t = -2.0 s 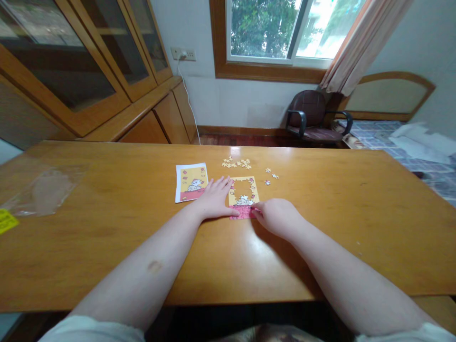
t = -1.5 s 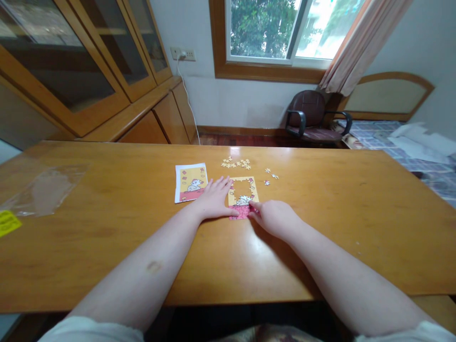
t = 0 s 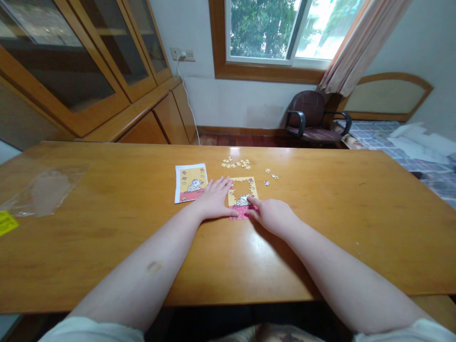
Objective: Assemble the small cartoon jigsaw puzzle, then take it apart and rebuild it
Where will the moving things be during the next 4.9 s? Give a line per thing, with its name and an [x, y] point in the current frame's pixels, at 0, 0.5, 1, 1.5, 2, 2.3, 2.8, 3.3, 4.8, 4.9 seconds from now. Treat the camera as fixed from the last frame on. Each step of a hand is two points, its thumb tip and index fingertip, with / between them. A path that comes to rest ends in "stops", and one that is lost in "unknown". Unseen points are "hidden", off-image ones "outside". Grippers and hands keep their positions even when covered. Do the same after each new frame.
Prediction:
white cartoon jigsaw piece: [266, 182] [266, 182] [266, 182] [266, 183] [264, 187] [249, 198] [246, 209] [245, 204] [242, 194] [243, 195]
right hand: [247, 211]/[249, 199] [246, 208]/[249, 200] [246, 205]/[249, 199] [266, 186]/[263, 184] [265, 193]/[263, 186] [249, 204]/[247, 198] [247, 216]/[251, 216] [240, 218]/[248, 212] [240, 211]/[243, 196] [240, 211]/[244, 196]

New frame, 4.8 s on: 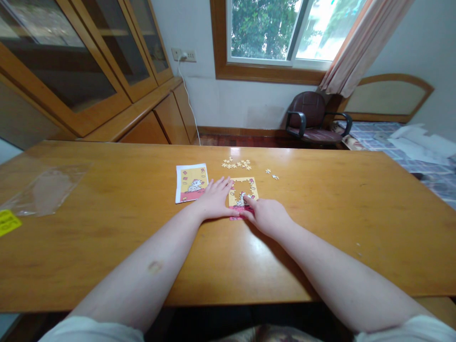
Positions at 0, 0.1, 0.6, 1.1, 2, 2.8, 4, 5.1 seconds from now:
yellow and white patterned jigsaw piece: [275, 177] [275, 177] [275, 177] [275, 177] [276, 177] [267, 181] [250, 200] [250, 195]
right hand: [240, 211]/[244, 196] [240, 212]/[244, 196] [240, 210]/[244, 195] [240, 209]/[244, 194] [279, 179]/[280, 179] [269, 182]/[269, 183] [251, 204]/[249, 204] [254, 196]/[250, 197]

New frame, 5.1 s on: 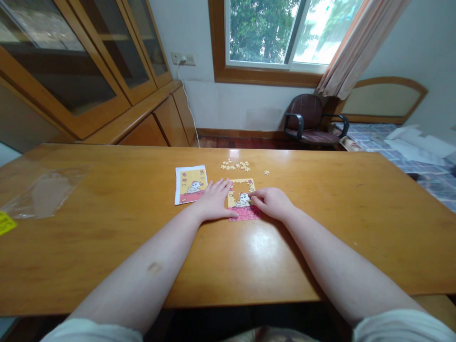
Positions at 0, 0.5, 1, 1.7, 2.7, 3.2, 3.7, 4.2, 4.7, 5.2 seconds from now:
small yellow jigsaw piece: [266, 172] [266, 172] [267, 173] [263, 186] [251, 199] [245, 200] [245, 207] [237, 203] stops
right hand: [253, 198]/[250, 198] [249, 201]/[243, 196] [261, 183]/[265, 173] [266, 187]/[265, 184] [254, 198]/[252, 199] [248, 203]/[245, 202] [244, 219]/[250, 215] [229, 221]/[240, 209] [229, 217]/[238, 203] [229, 216]/[237, 203]

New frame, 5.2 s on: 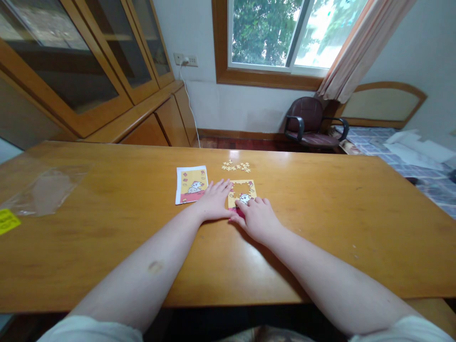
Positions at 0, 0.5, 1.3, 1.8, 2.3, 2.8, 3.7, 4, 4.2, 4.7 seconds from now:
yellow jigsaw piece: hidden hidden [257, 168] [255, 169] [254, 171] [253, 174] [242, 192] stops
right hand: [229, 217]/[237, 204] [231, 212]/[238, 201] [261, 166]/[258, 165] [257, 168]/[255, 166] [257, 172]/[253, 171] [256, 175]/[255, 174] [242, 189]/[241, 188] [242, 190]/[240, 189] [242, 189]/[241, 189] [248, 190]/[245, 188]

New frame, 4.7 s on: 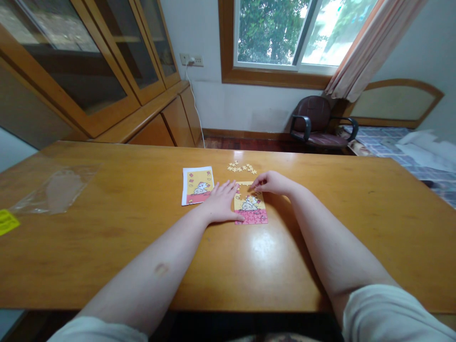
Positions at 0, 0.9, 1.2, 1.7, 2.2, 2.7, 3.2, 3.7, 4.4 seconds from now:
right hand: [254, 191]/[251, 189] [252, 209]/[256, 202] [258, 226]/[257, 216] [252, 224]/[250, 214] [254, 202]/[253, 204] [253, 209]/[251, 204] [250, 208]/[248, 201] [245, 209]/[244, 204] [244, 207]/[243, 199]

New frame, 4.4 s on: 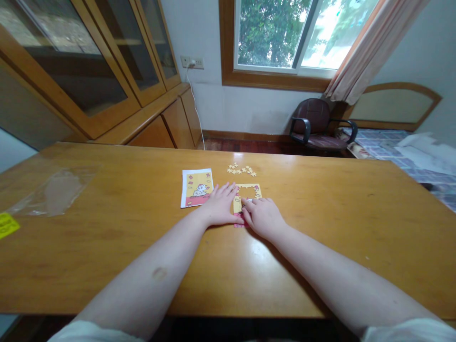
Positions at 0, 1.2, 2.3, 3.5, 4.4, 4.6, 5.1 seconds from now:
yellow jigsaw piece: hidden hidden hidden [252, 169] [246, 200] [246, 200] [248, 205]
bunch of loose yellow jigsaw pieces: [242, 170] [239, 171] [251, 172] [249, 172] [255, 176] stops
right hand: [244, 210]/[242, 202] [230, 177]/[227, 168] [261, 176]/[259, 174] [251, 169]/[251, 171] [249, 204]/[247, 204] [248, 202]/[247, 201] [246, 220]/[247, 207]

